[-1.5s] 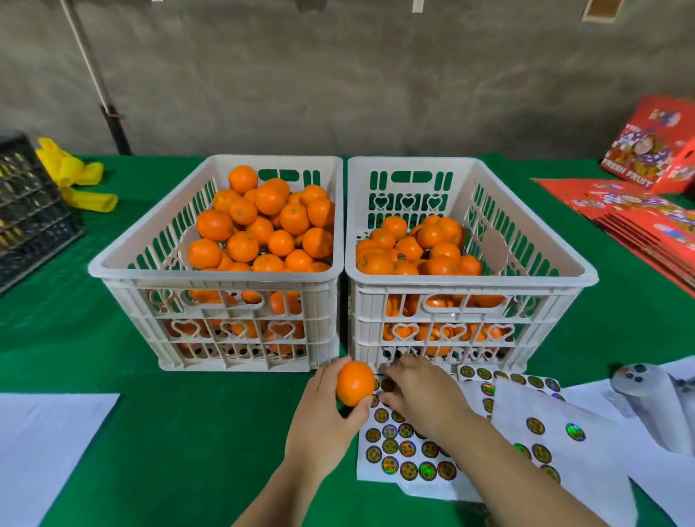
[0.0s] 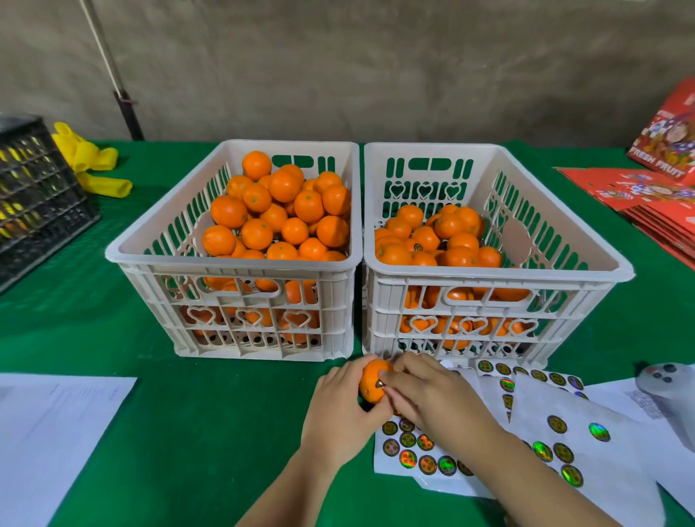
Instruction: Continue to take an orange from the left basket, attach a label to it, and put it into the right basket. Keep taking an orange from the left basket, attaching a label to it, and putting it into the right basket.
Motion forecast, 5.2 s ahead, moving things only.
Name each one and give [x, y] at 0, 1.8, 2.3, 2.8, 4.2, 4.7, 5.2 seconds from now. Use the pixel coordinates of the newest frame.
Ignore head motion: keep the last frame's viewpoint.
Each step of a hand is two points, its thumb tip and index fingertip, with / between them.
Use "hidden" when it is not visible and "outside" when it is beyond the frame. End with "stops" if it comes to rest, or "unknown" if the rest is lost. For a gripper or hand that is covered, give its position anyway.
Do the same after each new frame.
orange: [375, 380] hidden hidden hidden [453, 254] stops
orange: hidden hidden hidden [270, 227] [391, 390] [390, 387] [386, 390]
right hand: [391, 390]/[383, 377] [410, 243]/[417, 206] [411, 246]/[414, 218] [412, 246]/[414, 219] [436, 406]/[455, 382] [442, 423]/[448, 415] [388, 393]/[390, 390]

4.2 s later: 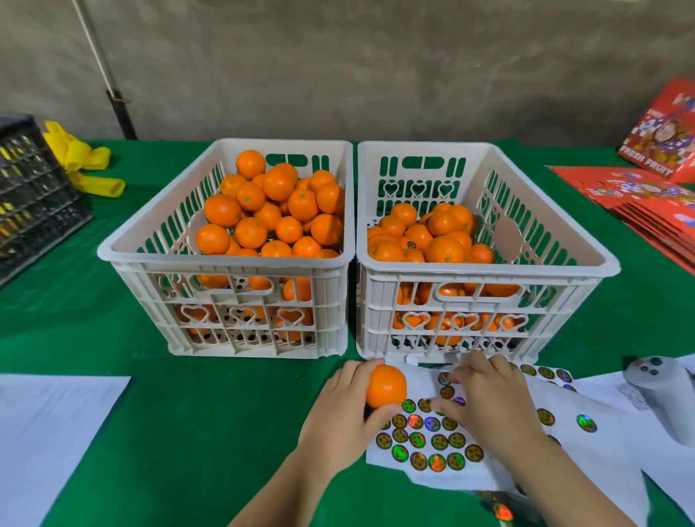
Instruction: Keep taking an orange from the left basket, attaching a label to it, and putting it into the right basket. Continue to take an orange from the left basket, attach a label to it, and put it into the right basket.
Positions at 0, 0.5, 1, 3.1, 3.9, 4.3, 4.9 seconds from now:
orange: [386, 387] [384, 384] [380, 386] hidden hidden hidden [418, 253]
orange: [212, 239] [212, 239] [212, 239] hidden [251, 229] [360, 303] [385, 385]
left hand: [400, 407]/[381, 357] [397, 403]/[378, 356] [401, 409]/[380, 358] [222, 250]/[231, 247] [253, 242]/[258, 215] [380, 334]/[355, 271] [405, 408]/[386, 356]
right hand: [429, 401]/[448, 378] [435, 417]/[440, 410] [382, 389]/[383, 385] [385, 233]/[397, 195] [387, 237]/[396, 200] [399, 247]/[406, 221] [432, 389]/[446, 371]

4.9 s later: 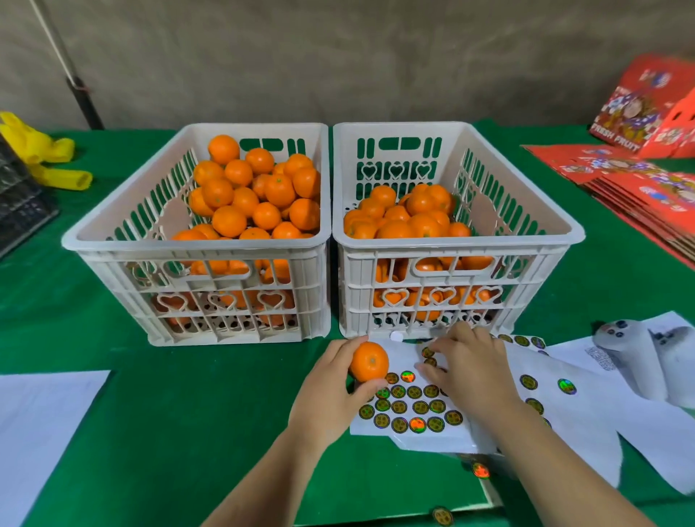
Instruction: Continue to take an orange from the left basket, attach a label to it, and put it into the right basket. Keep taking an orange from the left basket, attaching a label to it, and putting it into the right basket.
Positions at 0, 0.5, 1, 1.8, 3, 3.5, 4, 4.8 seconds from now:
orange: [368, 362] [370, 361] [368, 362] [375, 373] hidden hidden [399, 229] [399, 229]
orange: hidden hidden hidden hidden hidden [221, 200] [329, 314] [362, 356]
left hand: [387, 382]/[368, 334] [388, 378]/[366, 332] [390, 383]/[368, 333] [384, 397]/[375, 352] unknown
right hand: [414, 363]/[427, 345] [415, 365]/[421, 358] [371, 364]/[375, 363] [363, 367]/[363, 347] [366, 206]/[377, 179] [373, 207]/[378, 186] [396, 343]/[396, 314] [391, 346]/[385, 333]

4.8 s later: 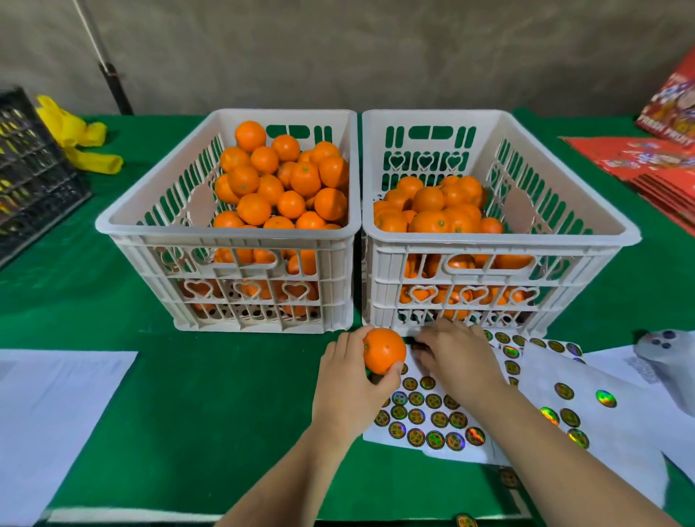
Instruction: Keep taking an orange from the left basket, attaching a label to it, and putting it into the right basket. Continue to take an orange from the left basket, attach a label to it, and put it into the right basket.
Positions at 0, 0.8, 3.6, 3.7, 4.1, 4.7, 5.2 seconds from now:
orange: [383, 351] [389, 350] [417, 222] stops
orange: hidden hidden hidden [336, 191] [380, 256] [400, 353] [401, 352]
right hand: [415, 344]/[409, 329] [427, 329]/[424, 328] [414, 214]/[417, 195] [414, 213]/[417, 194] [418, 215]/[421, 188] [440, 371]/[452, 355] [442, 352]/[451, 353]

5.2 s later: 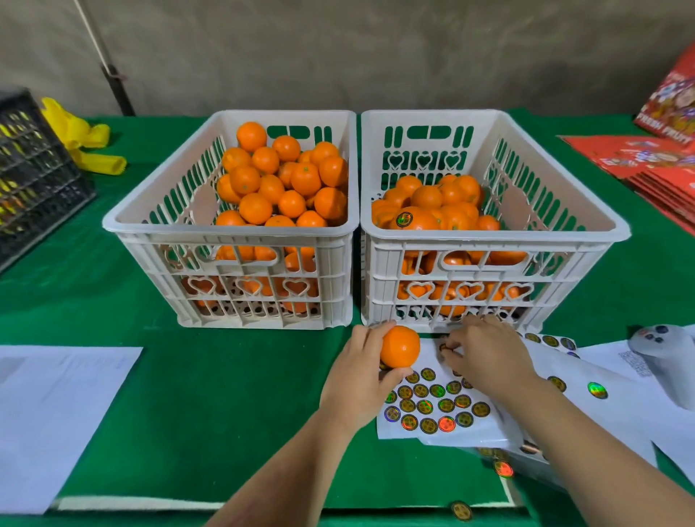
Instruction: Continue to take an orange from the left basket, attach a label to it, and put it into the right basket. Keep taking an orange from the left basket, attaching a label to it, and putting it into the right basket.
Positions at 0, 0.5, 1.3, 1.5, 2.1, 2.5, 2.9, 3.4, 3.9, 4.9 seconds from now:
orange: [399, 347] [400, 347] [399, 345] [394, 347] [392, 348] [447, 174] [430, 178] [413, 181] [502, 219] [502, 219]
left hand: [411, 370]/[392, 320] [411, 369]/[391, 321] [411, 369]/[390, 321] [407, 370]/[391, 321] [411, 362]/[399, 324] [359, 219]/[357, 195] [328, 220]/[333, 223] [324, 220]/[329, 224] [312, 193]/[315, 194] [342, 143]/[315, 92]
right hand: [439, 347]/[448, 348] [435, 349]/[450, 351] [437, 325]/[435, 321] [408, 349]/[404, 338] [393, 372]/[388, 318] [436, 202]/[462, 134] [397, 221]/[396, 199] [417, 159]/[425, 157] [378, 200]/[386, 171] [393, 191]/[398, 165]

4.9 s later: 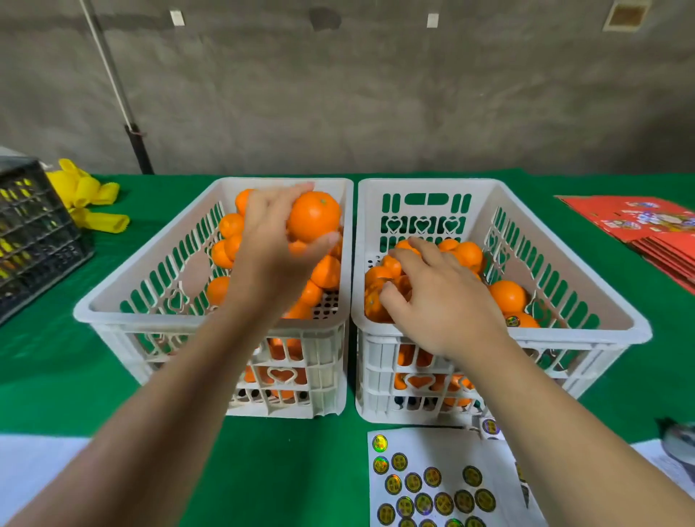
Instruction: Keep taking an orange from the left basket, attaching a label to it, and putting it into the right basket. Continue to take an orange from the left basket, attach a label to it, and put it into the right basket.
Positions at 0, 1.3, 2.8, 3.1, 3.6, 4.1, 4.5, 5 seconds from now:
orange: [314, 216] [385, 457] [424, 276] [401, 272] hidden hidden hidden hidden
orange: [299, 249] [299, 249] [299, 249] [299, 249] [306, 259] [316, 273] [328, 289] [370, 455]
left hand: [332, 231]/[305, 181] [402, 484]/[385, 421] [318, 384]/[317, 354] [293, 311]/[297, 318] [305, 270]/[307, 252] [304, 262]/[309, 227] [347, 320]/[308, 252] [385, 481]/[360, 417]
right hand: [387, 279]/[393, 247] [430, 453]/[436, 459] [397, 278]/[420, 241] [400, 261]/[412, 234] [374, 288]/[380, 261] [376, 281]/[385, 258] [387, 278]/[391, 256] [412, 449]/[410, 420]

